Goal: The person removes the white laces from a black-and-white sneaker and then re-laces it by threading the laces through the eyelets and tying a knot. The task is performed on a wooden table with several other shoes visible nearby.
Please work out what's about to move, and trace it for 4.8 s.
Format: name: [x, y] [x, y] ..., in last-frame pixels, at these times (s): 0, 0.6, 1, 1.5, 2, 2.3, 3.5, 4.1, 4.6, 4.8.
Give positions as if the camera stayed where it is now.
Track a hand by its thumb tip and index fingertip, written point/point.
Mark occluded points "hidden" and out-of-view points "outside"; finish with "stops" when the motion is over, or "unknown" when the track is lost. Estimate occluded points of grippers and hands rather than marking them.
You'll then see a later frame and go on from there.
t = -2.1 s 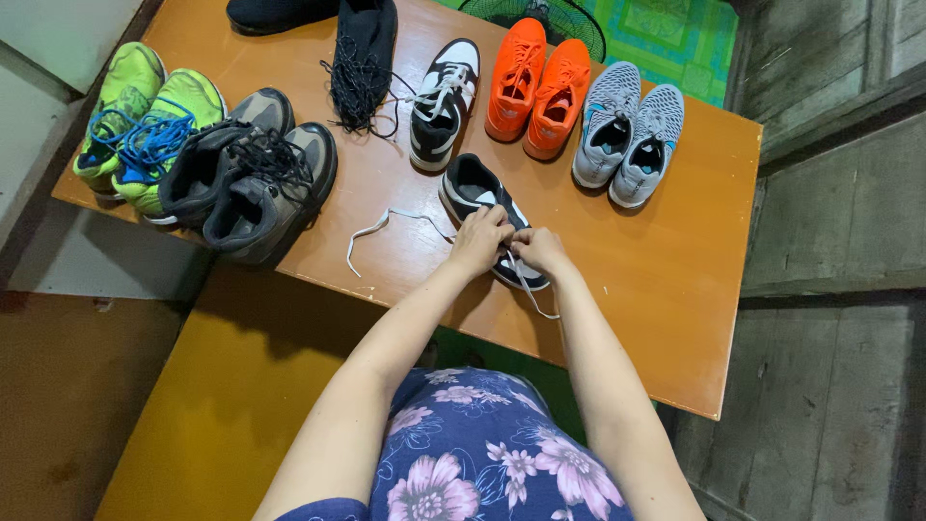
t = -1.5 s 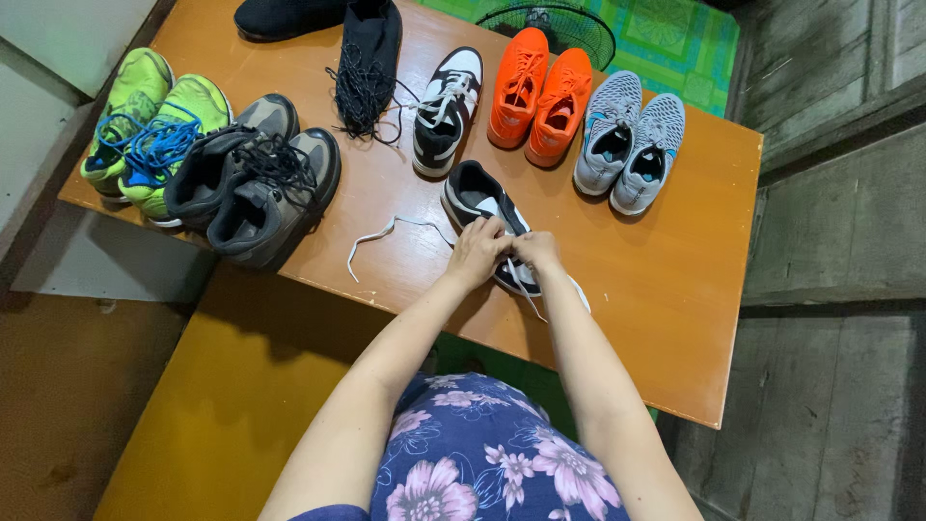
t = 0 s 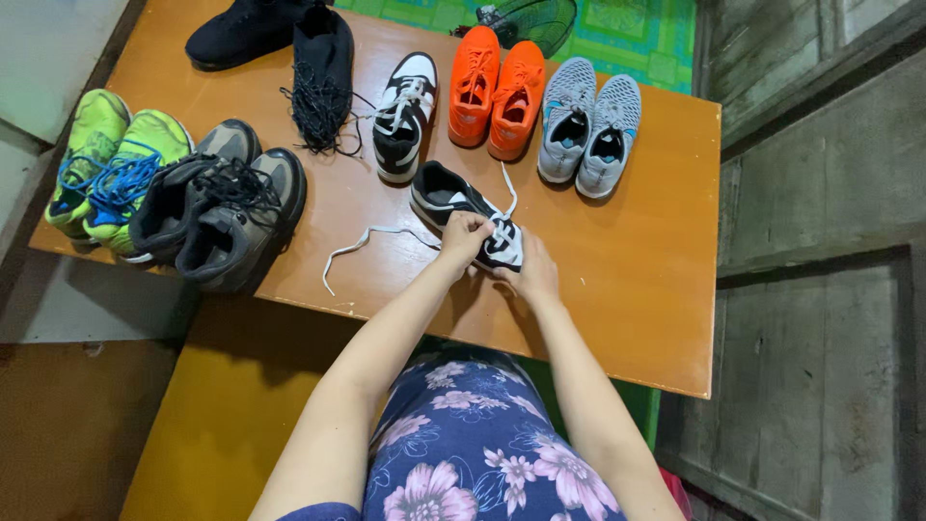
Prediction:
white shoelace: [496, 229] [463, 213] [470, 228] [466, 221] [488, 238] [505, 250] [493, 246] [483, 244] stops
left hand: [493, 225]/[490, 229] [433, 154]/[434, 158] [473, 249]/[457, 251] [458, 213]/[464, 231] [513, 293]/[500, 300] [485, 217]/[487, 216] [483, 223]/[474, 236] stops
right hand: [501, 275]/[524, 233] [502, 269]/[522, 233] [502, 269]/[521, 232] [506, 260]/[523, 234] [580, 199]/[576, 190] [618, 219]/[620, 212] [542, 203]/[543, 197] [504, 232]/[507, 230] [497, 231]/[502, 231] [496, 227]/[497, 227]

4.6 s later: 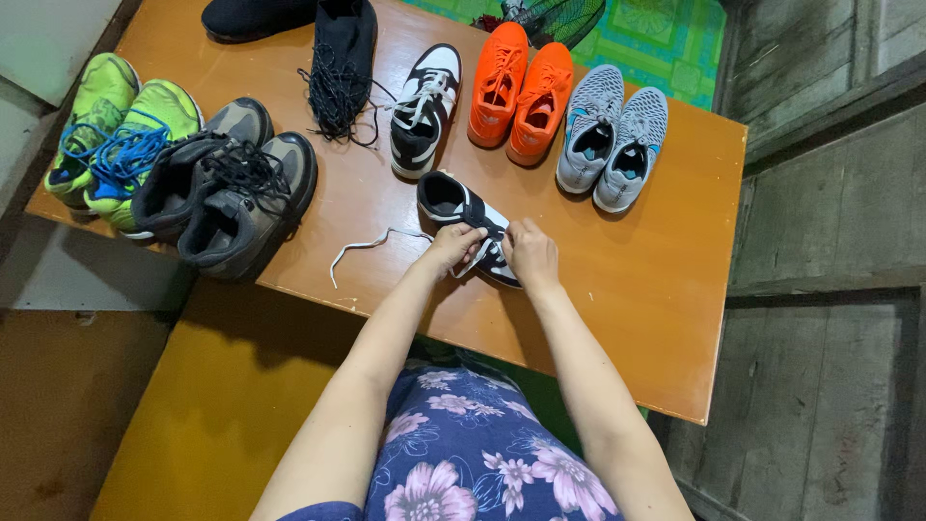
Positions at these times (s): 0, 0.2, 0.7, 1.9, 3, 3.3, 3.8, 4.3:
white shoelace: [486, 247] [483, 248] [499, 247] [464, 235] [451, 224] [445, 220] [453, 222] [455, 227]
left hand: [485, 231]/[476, 243] [486, 231]/[477, 243] [495, 235]/[494, 239] [397, 201]/[391, 190] [409, 207]/[415, 205] [485, 259]/[468, 249] [483, 262]/[464, 250] [464, 232]/[467, 241]
right hand: [505, 236]/[511, 237] [505, 232]/[505, 232] [507, 236]/[507, 230] [514, 253]/[520, 234] [500, 269]/[516, 233] stops

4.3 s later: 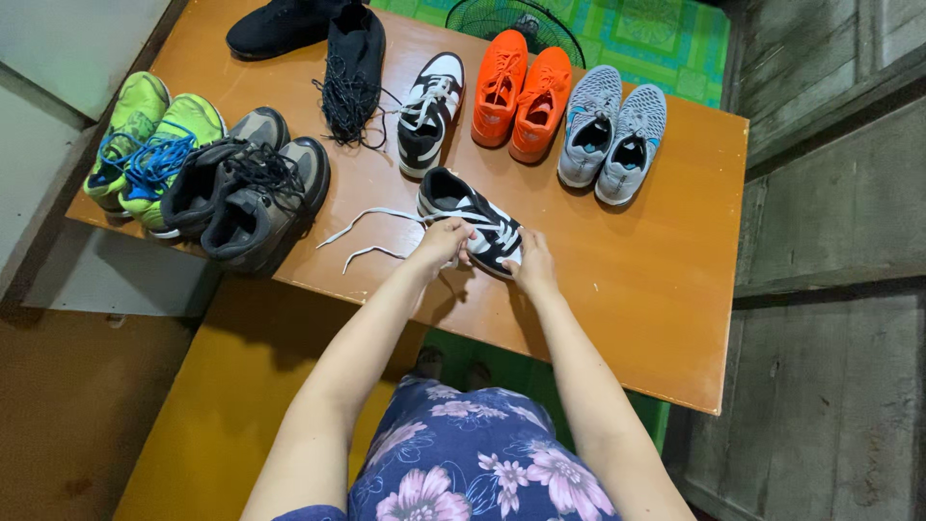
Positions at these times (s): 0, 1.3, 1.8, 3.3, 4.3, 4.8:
white shoelace: [460, 223] [495, 222] [492, 200] [501, 230] stops
left hand: [470, 229]/[472, 237] [498, 189]/[506, 186] [521, 215]/[527, 212] [481, 237]/[477, 226] [481, 221]/[477, 233] [493, 242]/[480, 235]
right hand: [505, 264]/[522, 229] [506, 250]/[491, 245] [516, 233]/[508, 231] [512, 249]/[518, 243] [497, 249]/[505, 250] [499, 247]/[505, 240]

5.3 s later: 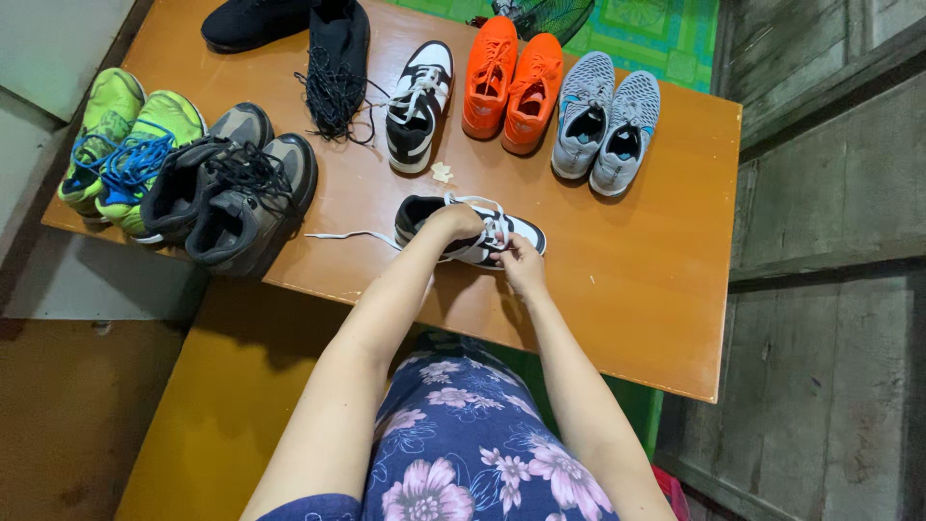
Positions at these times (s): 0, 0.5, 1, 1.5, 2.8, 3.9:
white shoelace: [492, 227] [490, 229] [458, 217] [460, 248] [492, 237] [491, 244]
left hand: [483, 227]/[487, 219] [476, 225]/[477, 221] [369, 114]/[372, 114] [432, 234]/[414, 222] [402, 142]/[403, 152] [459, 179]/[457, 197]
right hand: [502, 251]/[497, 236] [493, 254]/[495, 237] [502, 254]/[496, 238] [469, 253]/[487, 257] [572, 210]/[561, 222] [547, 216]/[540, 229]

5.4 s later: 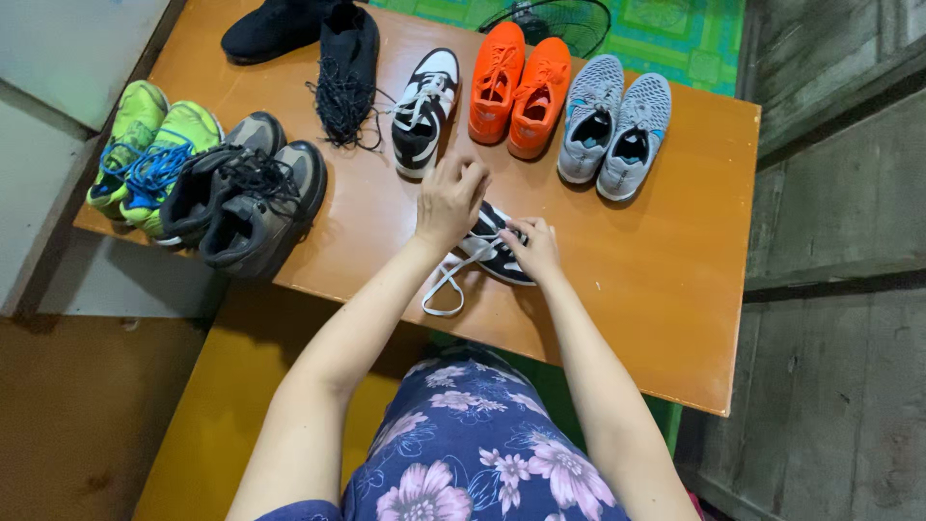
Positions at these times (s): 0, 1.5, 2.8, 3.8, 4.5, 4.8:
black-and-white sneaker: [491, 240] [476, 237] stops
white shoelace: [477, 250] [501, 243] [541, 251] [499, 256] [485, 253] [480, 253]
left hand: [487, 183]/[479, 179] [486, 245]/[482, 238] [479, 225]/[465, 213] [473, 230]/[463, 216] stops
right hand: [503, 233]/[508, 221] [502, 223]/[507, 223] [656, 201]/[657, 194] [533, 250]/[535, 248] [497, 236]/[499, 232] [494, 235]/[497, 234]

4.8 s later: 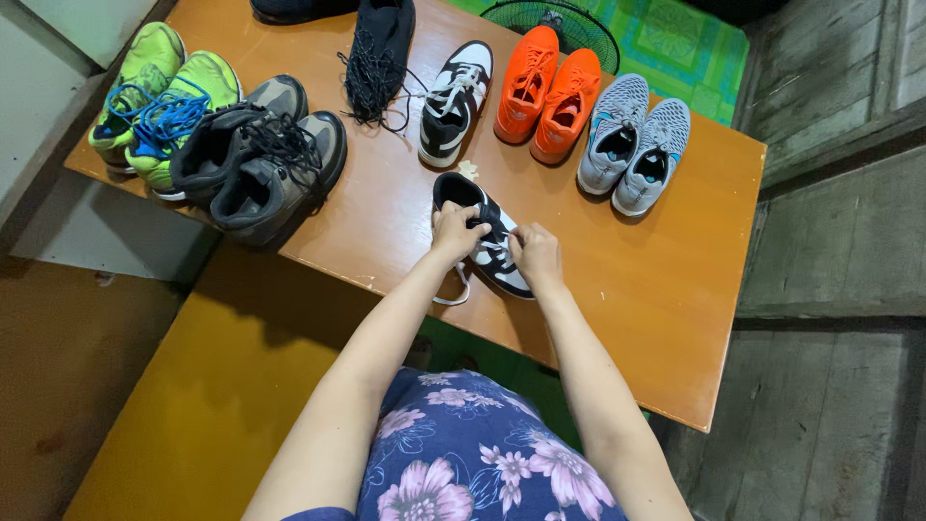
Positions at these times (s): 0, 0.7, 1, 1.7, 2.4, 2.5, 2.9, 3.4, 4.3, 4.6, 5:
white shoelace: [493, 252] [489, 252] [489, 252] [493, 255] [496, 254] [502, 251] [506, 251] [505, 255] [472, 234] [478, 238] [464, 230]
left hand: [488, 229]/[481, 216] [491, 232]/[483, 220] [491, 232]/[482, 221] [494, 231]/[483, 220] [493, 234]/[485, 224] [491, 231]/[489, 225] [498, 228]/[496, 228] [502, 239]/[500, 232] [427, 181]/[428, 179] [465, 182]/[466, 188] [340, 126]/[355, 133]
right hand: [510, 235]/[512, 235] [505, 236]/[510, 239] [504, 236]/[511, 240] [508, 240]/[508, 240] [505, 238]/[507, 234] [512, 236]/[512, 231] [518, 235]/[514, 234] [511, 239]/[511, 234] [529, 242]/[536, 219] [502, 265]/[525, 227] [499, 263]/[517, 232]

